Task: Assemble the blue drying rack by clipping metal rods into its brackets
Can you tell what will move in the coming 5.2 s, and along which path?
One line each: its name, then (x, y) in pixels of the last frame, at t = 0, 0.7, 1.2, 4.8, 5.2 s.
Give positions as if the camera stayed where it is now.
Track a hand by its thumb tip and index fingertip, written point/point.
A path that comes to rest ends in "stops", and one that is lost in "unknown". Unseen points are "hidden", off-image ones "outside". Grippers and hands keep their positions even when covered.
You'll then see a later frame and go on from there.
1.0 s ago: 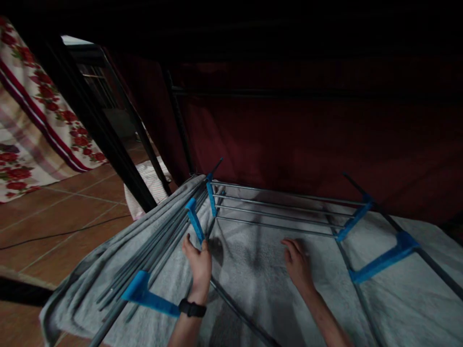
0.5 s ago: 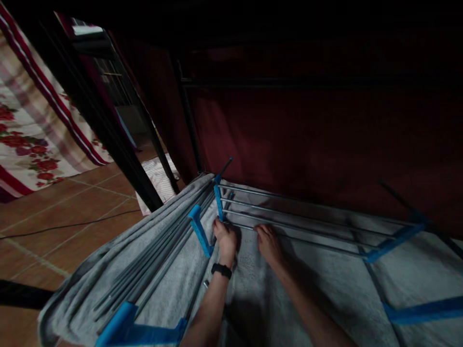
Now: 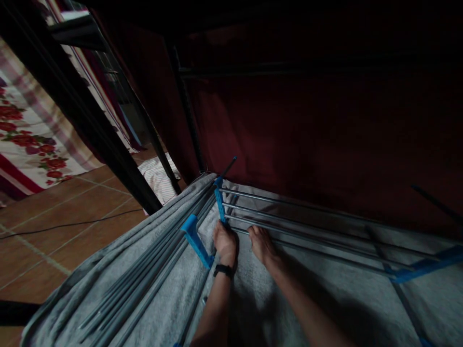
blue and metal drying rack frame: (304, 232) (306, 232) (307, 233) (315, 240) (312, 246)
left hand: (224, 231)/(224, 224) (225, 229)/(225, 224) (228, 230)/(227, 225) (232, 200)/(222, 183) (231, 209)/(218, 192)
right hand: (254, 237)/(246, 235) (253, 235)/(246, 234) (255, 237)/(246, 233) outside unknown

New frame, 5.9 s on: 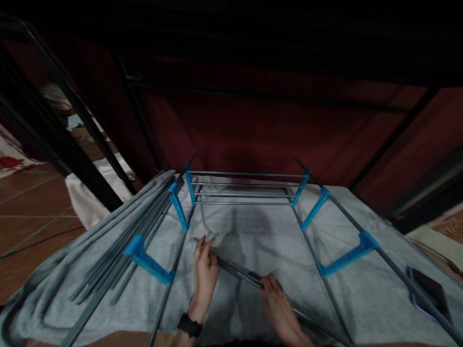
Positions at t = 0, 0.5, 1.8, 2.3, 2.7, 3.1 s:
gray metal rod: (264, 286) (259, 289) (292, 253) (305, 251) stops
left hand: (211, 256)/(215, 240) (204, 311)/(216, 284) (209, 292)/(220, 280) unknown
right hand: (268, 291)/(259, 287) (264, 292)/(258, 290) (296, 261)/(294, 259) (307, 259)/(306, 254) (309, 264)/(306, 254) (308, 264)/(305, 256)

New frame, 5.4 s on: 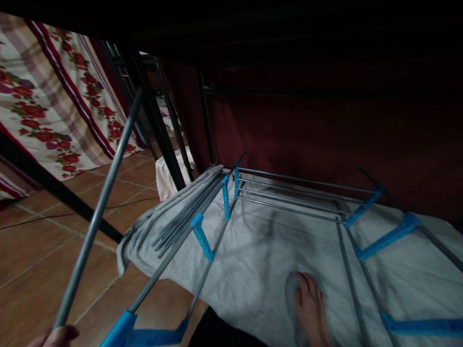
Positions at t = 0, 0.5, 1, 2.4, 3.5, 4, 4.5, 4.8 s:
gray metal crossbar rod: hidden hidden (307, 290) (274, 236) stops
right hand: (301, 291)/(296, 276) (303, 285)/(302, 275) (361, 264)/(354, 262) (370, 270)/(374, 269) (366, 260)/(361, 254) unknown

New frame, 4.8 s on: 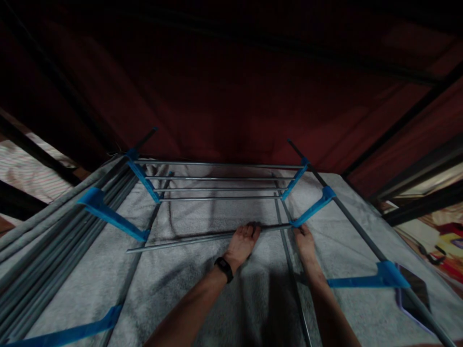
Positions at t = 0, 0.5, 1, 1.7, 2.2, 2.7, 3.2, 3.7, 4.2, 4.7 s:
gray metal crossbar rod: (215, 238) (213, 238) (213, 233) (215, 233) (216, 232) (224, 236) (227, 235) (229, 234) (233, 234) (235, 233)
left hand: (250, 238)/(258, 230) (252, 237)/(260, 229) (254, 233)/(259, 229) (257, 231)/(258, 234) (258, 233)/(260, 231) (202, 261)/(210, 252) (145, 246)/(140, 234) (145, 244)/(143, 234) unknown
right hand: (296, 228)/(293, 221) (297, 229)/(293, 222) (297, 230)/(293, 222) (296, 231)/(293, 222) (297, 232)/(292, 224) (275, 249)/(277, 233) (181, 247)/(170, 239) (178, 242)/(157, 238) (155, 246)/(149, 243) (155, 243)/(150, 242)

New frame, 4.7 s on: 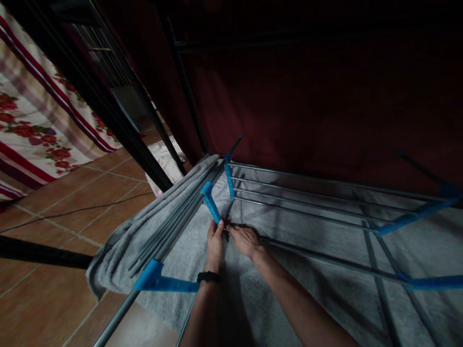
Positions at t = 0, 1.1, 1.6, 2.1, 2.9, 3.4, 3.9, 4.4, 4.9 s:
blue and metal drying rack frame: (302, 205) (304, 205) (305, 204) (305, 204) (295, 201) (297, 200) (297, 200) (300, 203) (293, 200)
gray metal crossbar rod: (307, 253) (308, 253) (310, 252) (310, 253) (294, 245) (292, 245) (292, 242) (296, 243) (291, 240)
left hand: (223, 221)/(224, 220) (221, 233)/(221, 222) (222, 232)/(220, 221) (223, 235)/(220, 222) (224, 225)/(223, 226) (225, 226)/(224, 228) (226, 223)/(225, 225) (226, 221)/(224, 226) (223, 219)/(221, 223)
right hand: (230, 233)/(225, 230) (228, 231)/(223, 230) (229, 231)/(224, 230) (229, 231)/(225, 231) (323, 267)/(319, 252) (411, 297)/(410, 278) (413, 289)/(407, 275) (419, 271)/(406, 271) unknown

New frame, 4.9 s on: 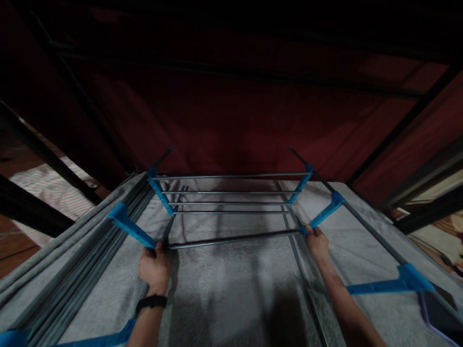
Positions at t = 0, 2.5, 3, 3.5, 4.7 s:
gray metal rod: (304, 281) hidden hidden (387, 312) (372, 315)
left hand: (160, 245)/(160, 250) (167, 244)/(163, 248) (170, 250)/(157, 243) (167, 259)/(147, 251) (217, 249)/(220, 237)

